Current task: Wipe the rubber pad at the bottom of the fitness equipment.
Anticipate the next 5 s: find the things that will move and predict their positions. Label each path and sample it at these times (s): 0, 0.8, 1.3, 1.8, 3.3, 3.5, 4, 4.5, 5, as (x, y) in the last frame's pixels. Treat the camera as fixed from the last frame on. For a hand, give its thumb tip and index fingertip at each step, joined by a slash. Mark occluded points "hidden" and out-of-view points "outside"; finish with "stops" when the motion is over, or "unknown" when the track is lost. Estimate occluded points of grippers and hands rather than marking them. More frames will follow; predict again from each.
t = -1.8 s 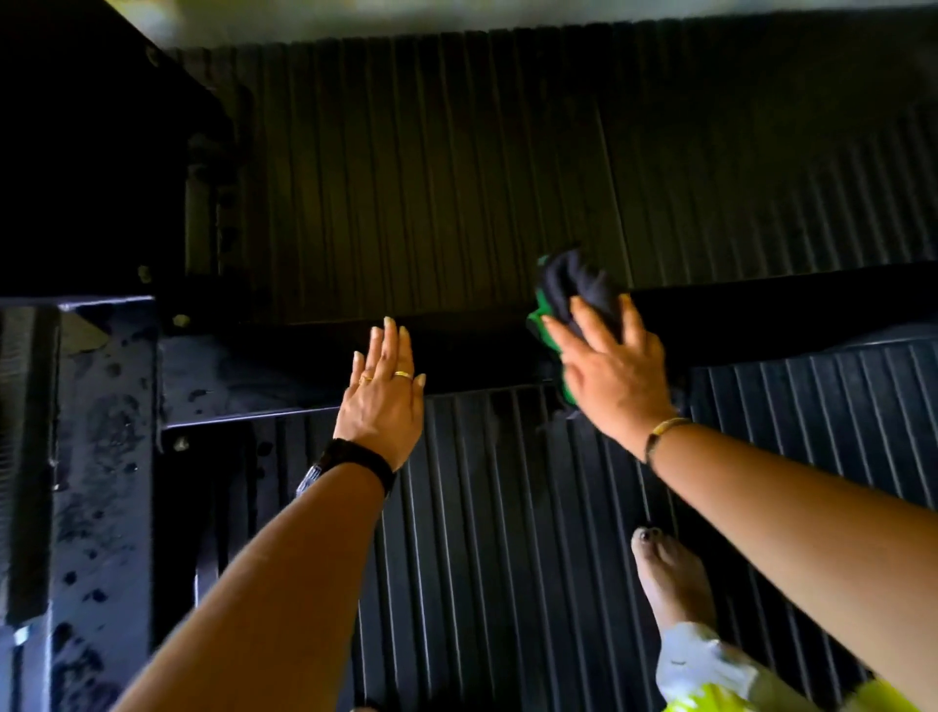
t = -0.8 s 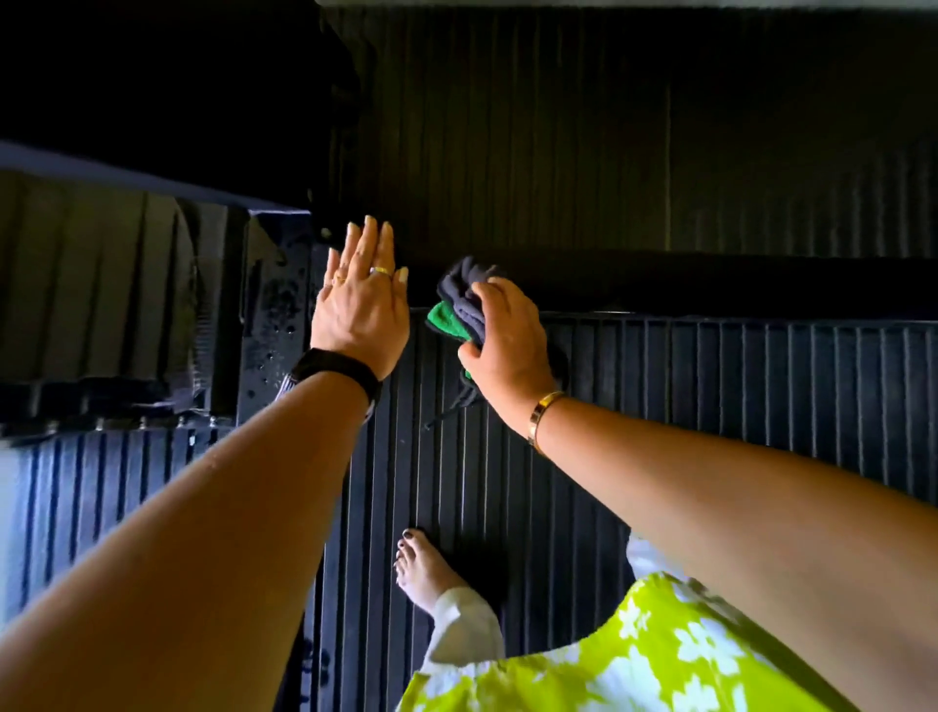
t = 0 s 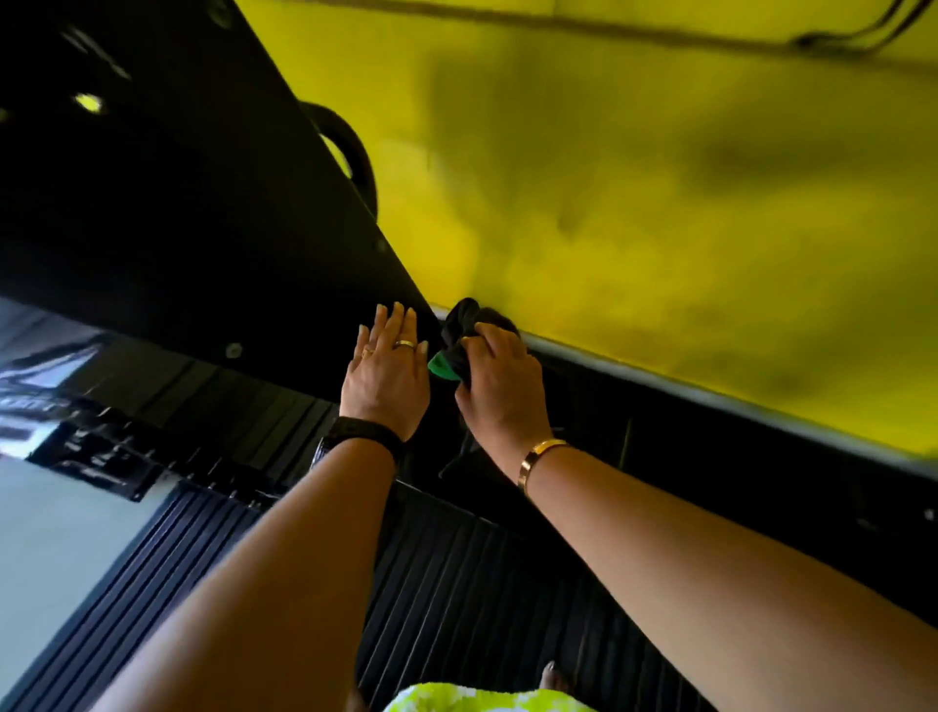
dark grey and green cleaning cloth: (466, 332) outside hidden hidden outside outside outside (73, 661) (216, 672)
left hand: (416, 336)/(400, 297) outside unknown
right hand: (460, 396)/(468, 356) (46, 644)/outside unknown

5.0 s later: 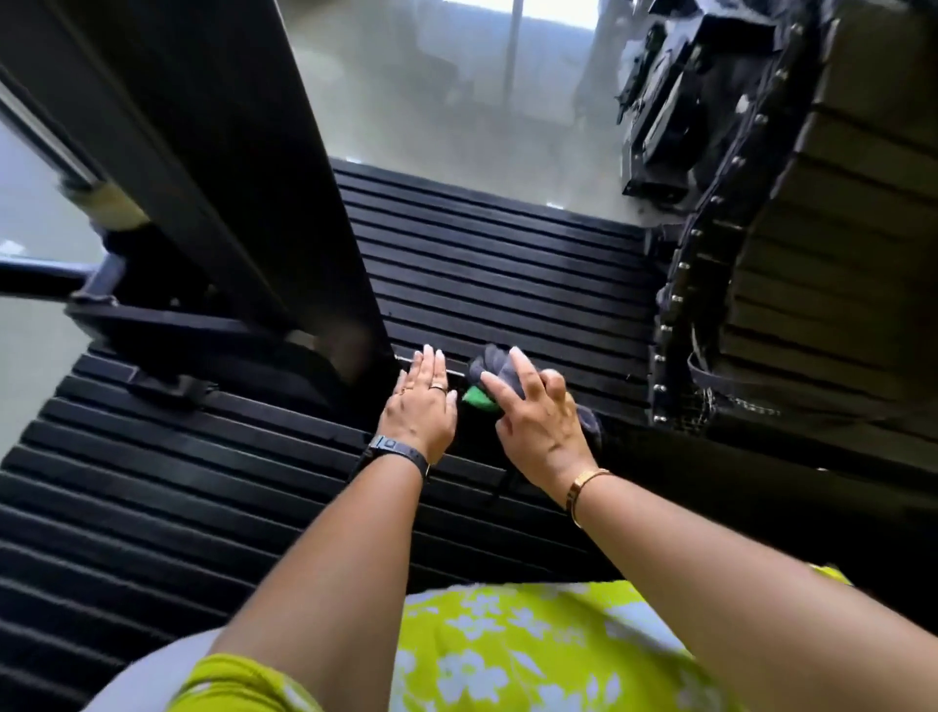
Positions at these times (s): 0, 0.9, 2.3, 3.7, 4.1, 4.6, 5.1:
dark grey and green cleaning cloth: (506, 385) (477, 388) (562, 396) (752, 456) (818, 471) (826, 477) outside
left hand: (449, 386)/(434, 343) (435, 404)/(404, 362) (472, 398)/(466, 357) (647, 461)/(650, 414) (674, 468)/(669, 418) (721, 485)/(727, 437) (716, 482)/(730, 442)
right hand: (505, 422)/(486, 373) (465, 453)/(449, 426) (515, 433)/(521, 399) (694, 478)/(704, 449) (784, 511)/(777, 479) (788, 523)/(780, 485) (906, 527)/(924, 502)

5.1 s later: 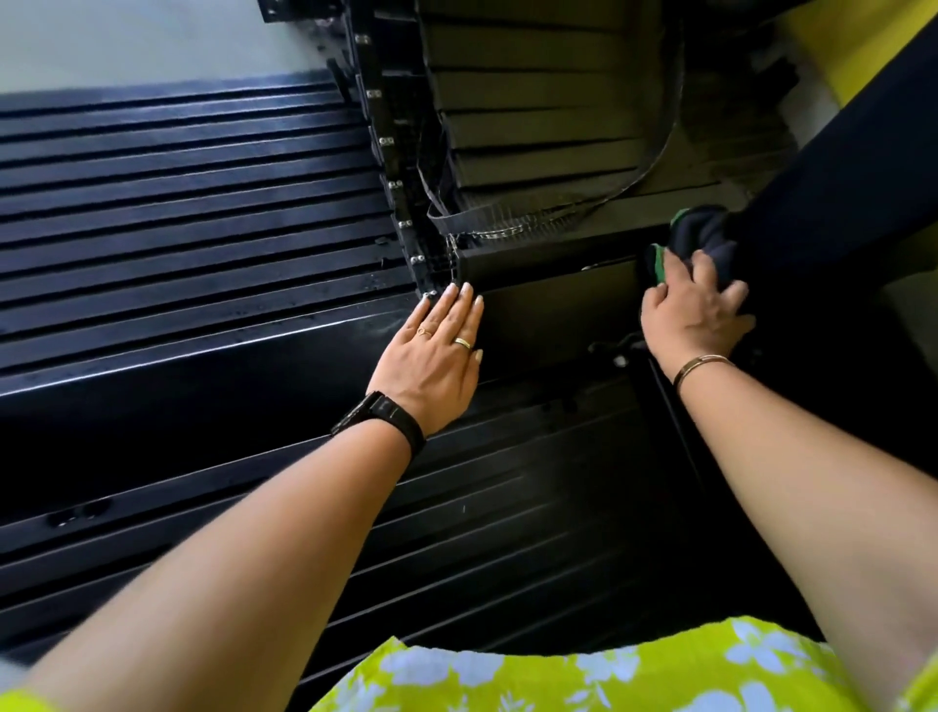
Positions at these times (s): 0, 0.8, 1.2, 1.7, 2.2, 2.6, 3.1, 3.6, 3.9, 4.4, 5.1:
dark grey and green cleaning cloth: (701, 247) (313, 325) (83, 365) (309, 279) (276, 257) (30, 199) hidden hidden hidden hidden hidden
left hand: (475, 341)/(476, 286) (167, 429)/(151, 389) (27, 471)/outside (128, 359)/(91, 308) (162, 318)/(113, 248) outside unknown
right hand: (664, 287)/(673, 254) (280, 420)/(287, 369) (77, 454)/(60, 408) (300, 334)/(267, 292) (315, 336)/(291, 234) (183, 411)/(47, 83) unknown

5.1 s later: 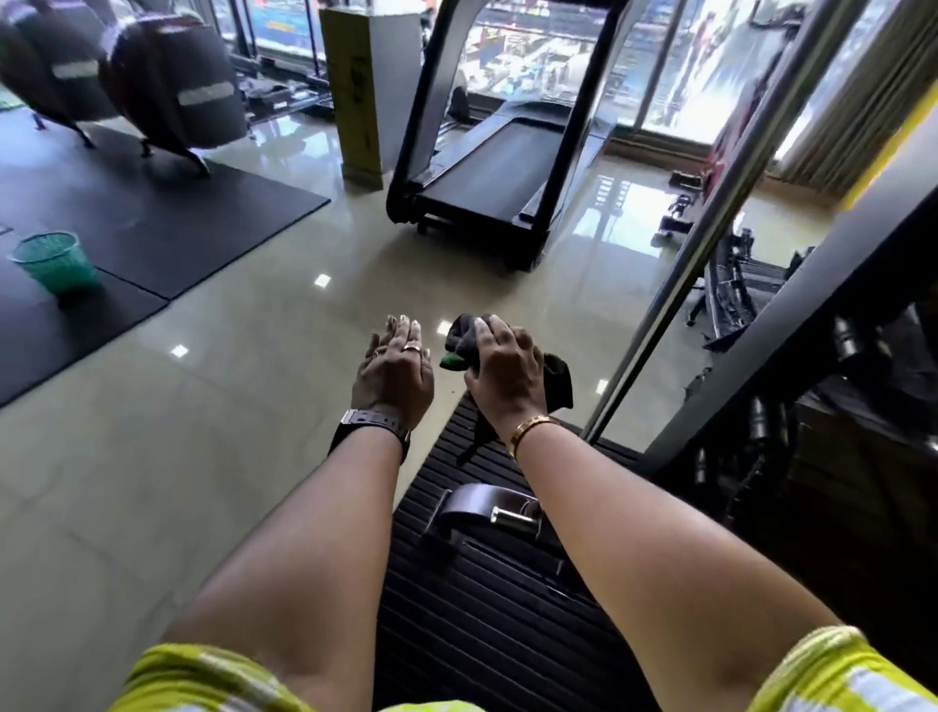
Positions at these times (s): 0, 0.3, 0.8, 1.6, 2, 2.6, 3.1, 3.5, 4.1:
dark grey and green cleaning cloth: (472, 346) (451, 274) (446, 220) (591, 191) (591, 221) (555, 323) (506, 385) (497, 418) (459, 474)
left hand: (422, 348)/(409, 320) (416, 267)/(411, 247) (413, 199)/(423, 183) (572, 160)/(593, 150) (582, 200)/(611, 197) (571, 279)/(595, 293) (552, 343)/(561, 380) (537, 411)/(537, 442) (500, 489)/(492, 513)
right hand: (471, 363)/(482, 312) (455, 284)/(464, 245) (436, 233)/(462, 209) (566, 215)/(596, 191) (567, 233)/(596, 222) (529, 322)/(548, 326) (493, 366)/(498, 382) (494, 402)/(489, 419) (458, 463)/(446, 473)

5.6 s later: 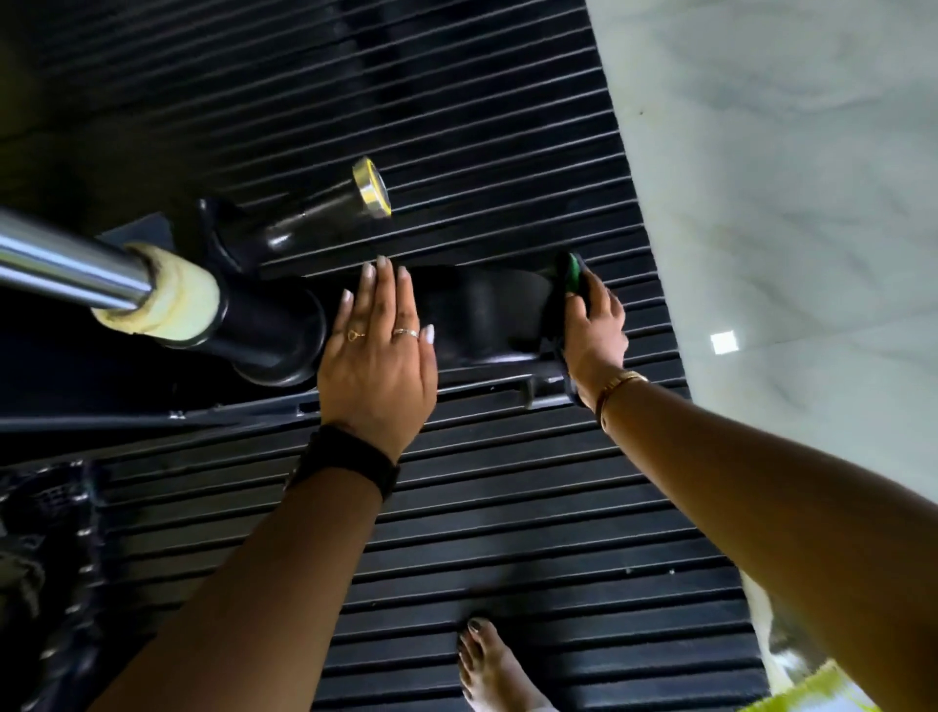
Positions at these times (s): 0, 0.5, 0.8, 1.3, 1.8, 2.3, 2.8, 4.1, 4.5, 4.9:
dark grey and green cleaning cloth: (572, 286) (446, 274) (549, 260) (556, 288) (626, 34) hidden hidden hidden hidden hidden
left hand: (422, 320)/(391, 266) (425, 348)/(385, 278) (421, 344)/(390, 288) (410, 348)/(371, 287) outside unknown
right hand: (576, 296)/(590, 268) (414, 388)/(401, 342) (535, 308)/(534, 266) (506, 343)/(514, 282) (657, 152)/(517, 72) unknown

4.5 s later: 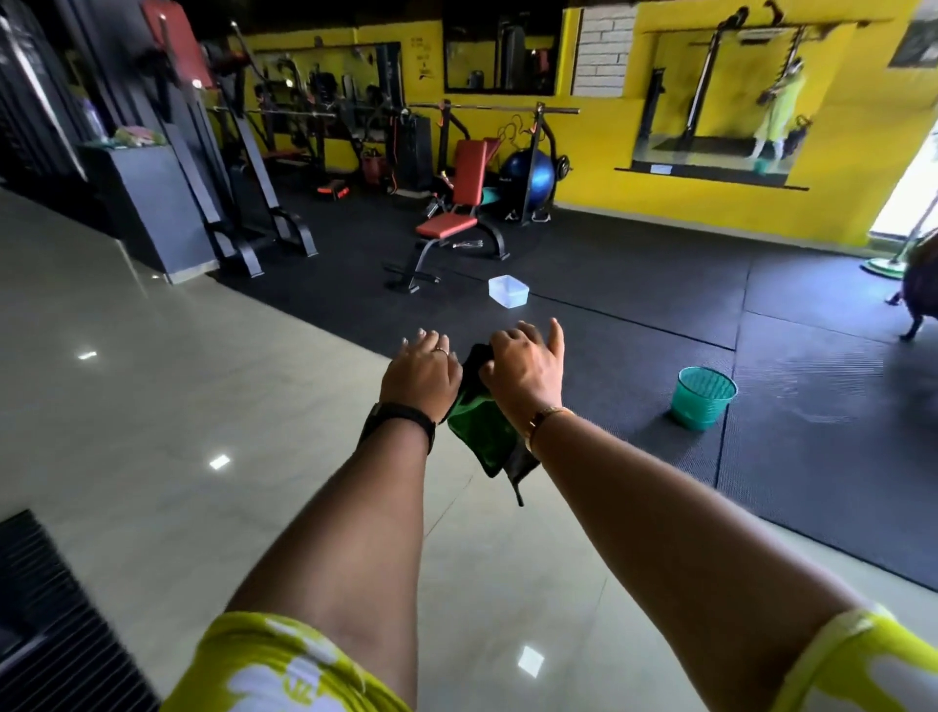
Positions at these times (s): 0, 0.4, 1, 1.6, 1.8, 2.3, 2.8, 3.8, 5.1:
dark grey and green cleaning cloth: (487, 414) (459, 341) (458, 256) (412, 220) (413, 214) (429, 188) (440, 181) (470, 170) (501, 182)
left hand: (444, 354)/(438, 335) (431, 301)/(431, 290) (436, 231)/(435, 223) (399, 199)/(400, 194) (400, 196)/(400, 192) (419, 174)/(419, 170) (426, 165)/(427, 162) (465, 154)/(468, 158) (499, 172)/(502, 179)
right hand: (486, 356)/(494, 348) (464, 286)/(469, 283) (461, 225)/(465, 223) (418, 196)/(422, 198) (419, 189)/(422, 190) (434, 171)/(437, 171) (447, 164)/(447, 165) (477, 161)/(479, 163) (507, 175)/(510, 177)

